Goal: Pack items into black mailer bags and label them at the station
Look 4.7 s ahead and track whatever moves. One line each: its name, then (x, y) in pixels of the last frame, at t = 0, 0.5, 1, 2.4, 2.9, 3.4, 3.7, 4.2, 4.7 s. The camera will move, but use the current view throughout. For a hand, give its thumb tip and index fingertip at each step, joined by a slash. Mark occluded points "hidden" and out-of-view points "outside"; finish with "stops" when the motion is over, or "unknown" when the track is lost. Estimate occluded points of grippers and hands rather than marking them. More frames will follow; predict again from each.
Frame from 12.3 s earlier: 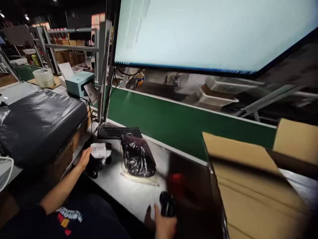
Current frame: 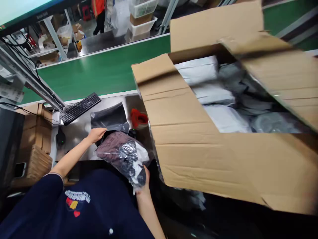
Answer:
black garment with white tag: (130, 158) (123, 147) (113, 152) (114, 151) (112, 150) hidden hidden hidden hidden
maroon garment in clear plastic bag: (121, 153) (117, 143) (111, 146) (114, 147) (112, 146) (110, 114) (106, 127) hidden hidden
black plastic mailer bag: (109, 119) (97, 122) (95, 120) (114, 126) (111, 126) (100, 124) (104, 133) (110, 119) (107, 124)
left hand: (104, 131)/(107, 130) (93, 145)/(91, 137) (86, 136)/(89, 137) (99, 146)/(100, 145) (92, 137)/(95, 135) (84, 117)/(85, 119) (83, 124)/(86, 124) unknown
right hand: (136, 161)/(135, 163) (127, 150)/(126, 151) (124, 162)/(131, 167) (128, 146)/(128, 144) (130, 141)/(130, 135) unknown

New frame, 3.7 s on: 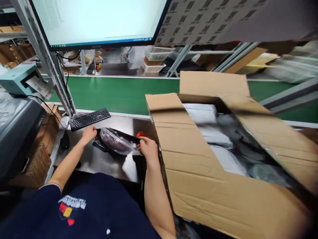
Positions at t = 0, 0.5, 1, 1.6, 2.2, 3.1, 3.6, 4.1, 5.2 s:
black plastic mailer bag: (111, 147) (118, 135) (114, 140) (114, 143) (113, 144) (115, 144) (115, 142) (115, 142) (114, 151)
right hand: (137, 143)/(134, 139) (150, 122)/(147, 118) (136, 157)/(133, 158) (115, 168)/(115, 167) (100, 164)/(99, 166) unknown

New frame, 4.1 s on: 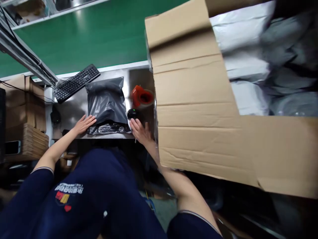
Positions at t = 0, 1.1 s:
black plastic mailer bag: (107, 106) (105, 115)
left hand: (86, 125)/(96, 121) (83, 127)/(88, 128)

